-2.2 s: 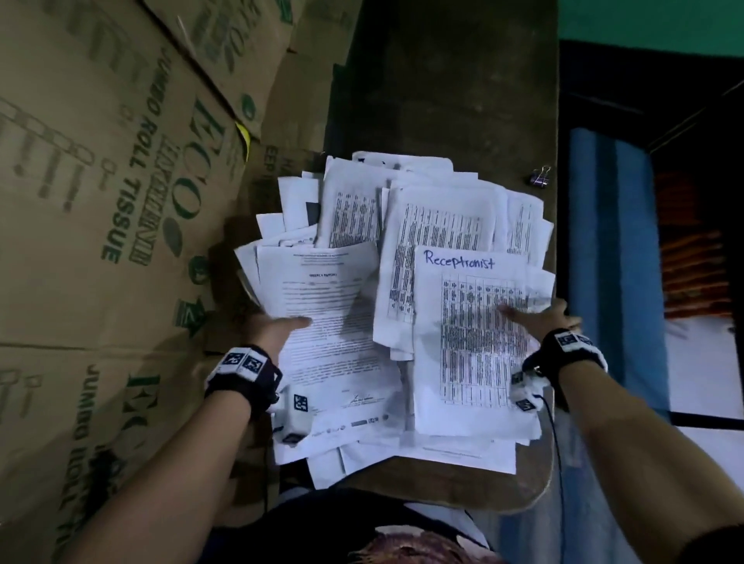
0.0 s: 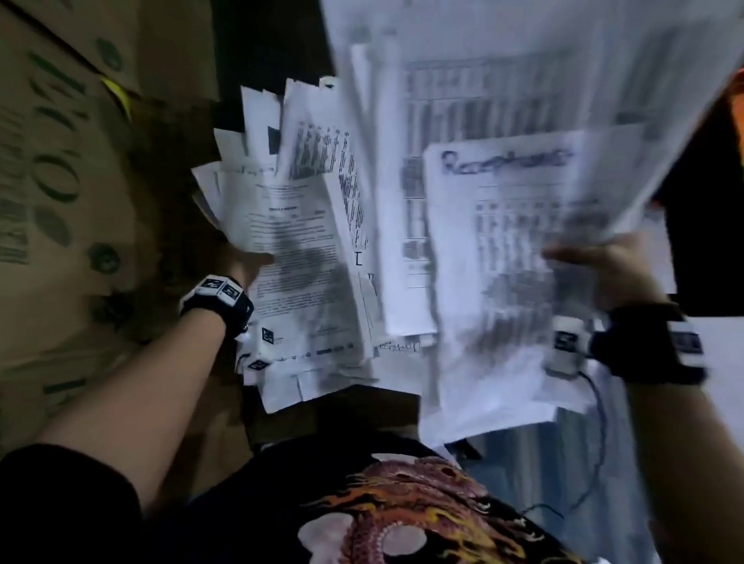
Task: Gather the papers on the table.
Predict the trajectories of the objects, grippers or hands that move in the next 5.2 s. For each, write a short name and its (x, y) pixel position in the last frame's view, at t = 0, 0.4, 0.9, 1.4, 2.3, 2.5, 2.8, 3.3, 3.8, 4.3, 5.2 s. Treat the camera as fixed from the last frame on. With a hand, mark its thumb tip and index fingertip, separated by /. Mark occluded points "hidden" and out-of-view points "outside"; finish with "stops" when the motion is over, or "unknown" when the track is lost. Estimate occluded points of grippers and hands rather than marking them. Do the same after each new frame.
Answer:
stack of white printed papers: (407, 250) (357, 252) (345, 248) (354, 250) (372, 263) (326, 268) (336, 261) (341, 260) (333, 258) (315, 259) (334, 254)
left hand: (291, 242)/(264, 256) (249, 216)/(243, 231) (296, 261)/(260, 262) (287, 258)/(275, 259) (278, 272)/(249, 268) (254, 263)/(226, 267) (277, 262)/(252, 269) (273, 229)/(262, 249) (286, 255)/(248, 271) (264, 257)/(223, 272) (276, 248)/(263, 259)
right hand: (535, 249)/(548, 226) (386, 246)/(410, 237) (372, 229)/(394, 232) (436, 231)/(458, 236) (485, 259)/(497, 254) (558, 261)/(573, 245) (539, 247)/(550, 221) (385, 237)/(407, 217) (415, 208)/(448, 206) (446, 224)/(450, 203) (400, 256)/(410, 244)

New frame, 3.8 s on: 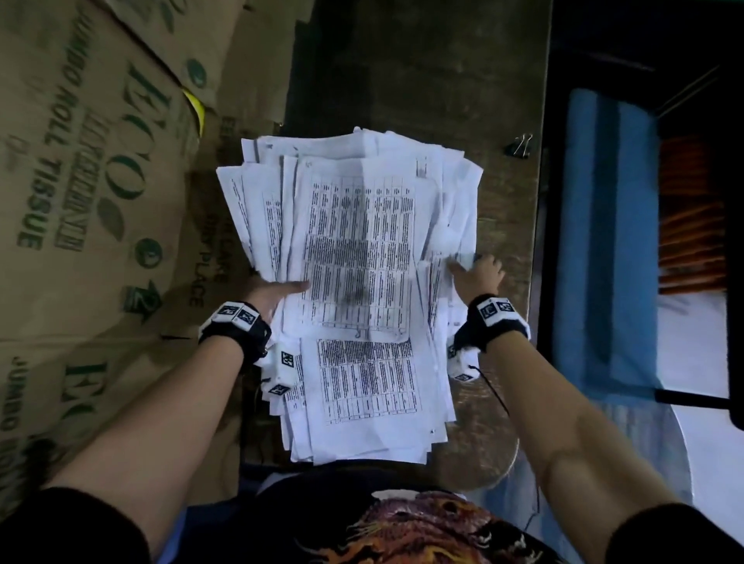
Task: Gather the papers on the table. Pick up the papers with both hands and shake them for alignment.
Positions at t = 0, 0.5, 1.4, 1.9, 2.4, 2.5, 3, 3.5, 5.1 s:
stack of white printed papers: (358, 291) (340, 289) (359, 289) (352, 291) (355, 281) (355, 281) (388, 199) (430, 142) hidden
left hand: (312, 281)/(274, 287) (291, 279)/(251, 284) (305, 273)/(290, 280) (311, 280)/(286, 279) (305, 296)/(292, 294) (314, 300)/(305, 293) (323, 235)/(287, 216) (322, 264)/(303, 243) unknown
right hand: (449, 258)/(485, 260) (479, 279)/(487, 259) (424, 304)/(436, 293) (413, 279)/(466, 269) (414, 286)/(416, 273) (404, 297)/(412, 289) (439, 243)/(459, 216) (470, 268)/(496, 242) unknown

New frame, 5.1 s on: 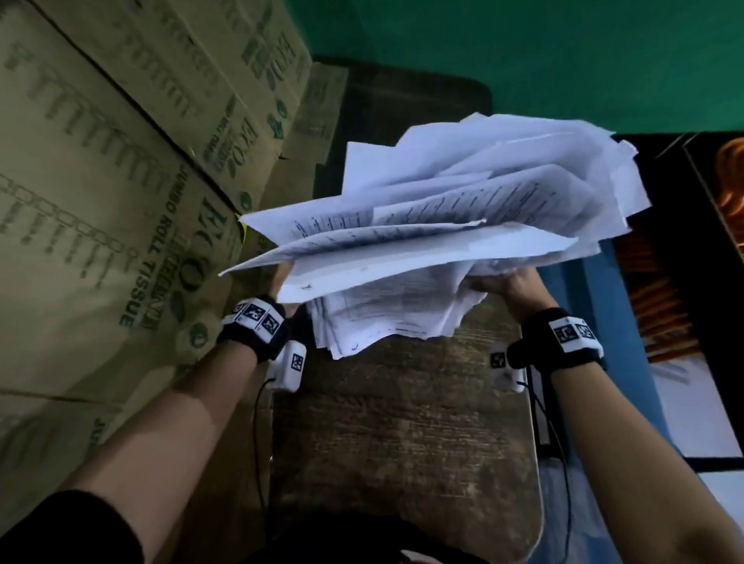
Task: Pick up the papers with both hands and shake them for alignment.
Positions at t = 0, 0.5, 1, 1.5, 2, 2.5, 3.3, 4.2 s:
stack of white printed papers: hidden (435, 202) (435, 232) (431, 239) (438, 196) (427, 226) (416, 222) (408, 247)

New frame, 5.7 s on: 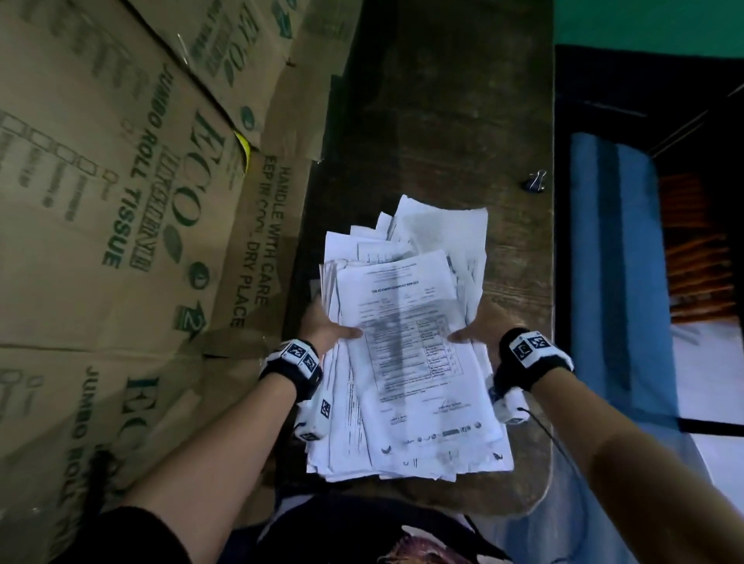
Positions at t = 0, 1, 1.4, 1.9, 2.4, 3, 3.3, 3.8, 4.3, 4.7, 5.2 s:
stack of white printed papers: (407, 343) (448, 228) (489, 232) (433, 300) (402, 325) (403, 329) (403, 323) (407, 320) (402, 329) (405, 326) (404, 322)
left hand: (370, 332)/(334, 297) (375, 321)/(376, 289) (369, 351)/(365, 310) (236, 248)/(232, 241) (366, 308)/(362, 293) (394, 284)/(376, 226) (405, 282)/(413, 220) (399, 272)/(396, 255) (384, 276)/(389, 267) (382, 281)/(379, 274) (377, 284)/(378, 275)
right hand: (444, 336)/(464, 310) (504, 257)/(513, 232) (556, 239)/(560, 210) (468, 292)/(468, 278) (449, 301)/(446, 314) (459, 260)/(466, 264) (456, 255)/(464, 259) (457, 243)/(456, 245) (462, 267)/(460, 259) (460, 279)/(465, 277) (459, 279)/(466, 279)

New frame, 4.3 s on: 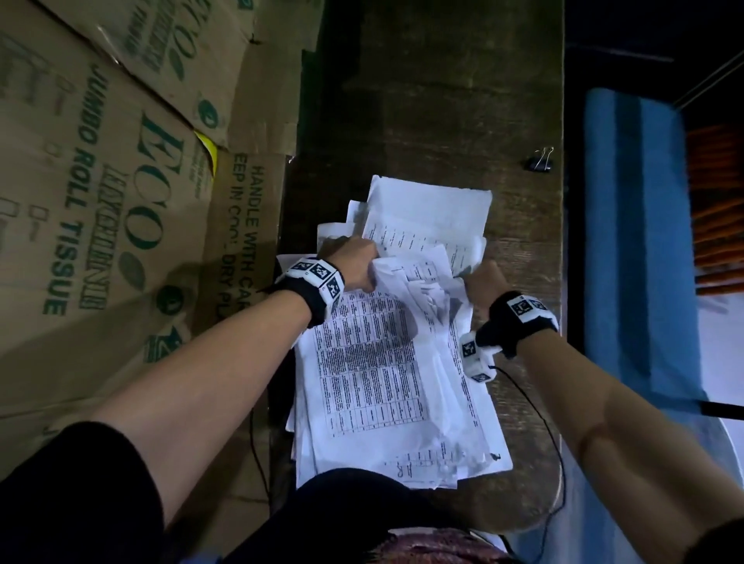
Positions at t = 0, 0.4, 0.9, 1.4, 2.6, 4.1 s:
stack of white printed papers: (393, 343) (395, 341) (395, 336) (407, 344) (460, 283) (392, 343)
left hand: (369, 288)/(372, 280) (366, 294)/(362, 287) (361, 298)/(361, 288) (367, 267)/(366, 250) (387, 223)/(342, 206) (345, 346)/(327, 320)
right hand: (458, 268)/(455, 258) (455, 283)/(461, 279) (454, 284)/(462, 281) (547, 267)/(562, 251) (587, 209)/(613, 158) (459, 234)/(463, 220)

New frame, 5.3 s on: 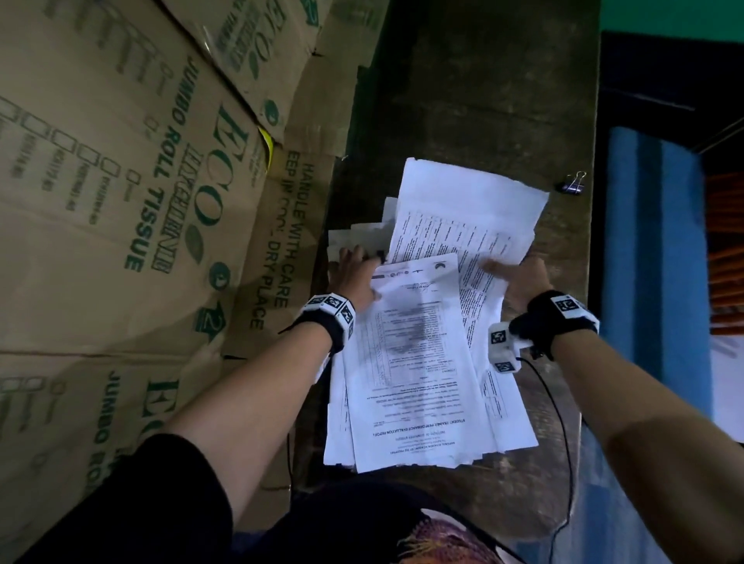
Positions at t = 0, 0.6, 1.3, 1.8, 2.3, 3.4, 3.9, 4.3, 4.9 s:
stack of white printed papers: (424, 331) (423, 328) (433, 327) (433, 344) (478, 348) (455, 284) (443, 302) (448, 299) (422, 334)
left hand: (380, 295)/(375, 265) (374, 297)/(371, 266) (347, 288)/(355, 282) (367, 271)/(382, 264) (532, 274)/(497, 235) (381, 263)/(360, 228) (390, 267)/(379, 248) (408, 268)/(377, 240) (380, 336)/(350, 327)
right hand: (477, 254)/(492, 267) (484, 271)/(496, 274) (520, 306)/(534, 285) (638, 331)/(658, 297) outside (536, 241)/(543, 227) (534, 251)/(536, 240) (678, 205)/(650, 211) (489, 212)/(495, 215)

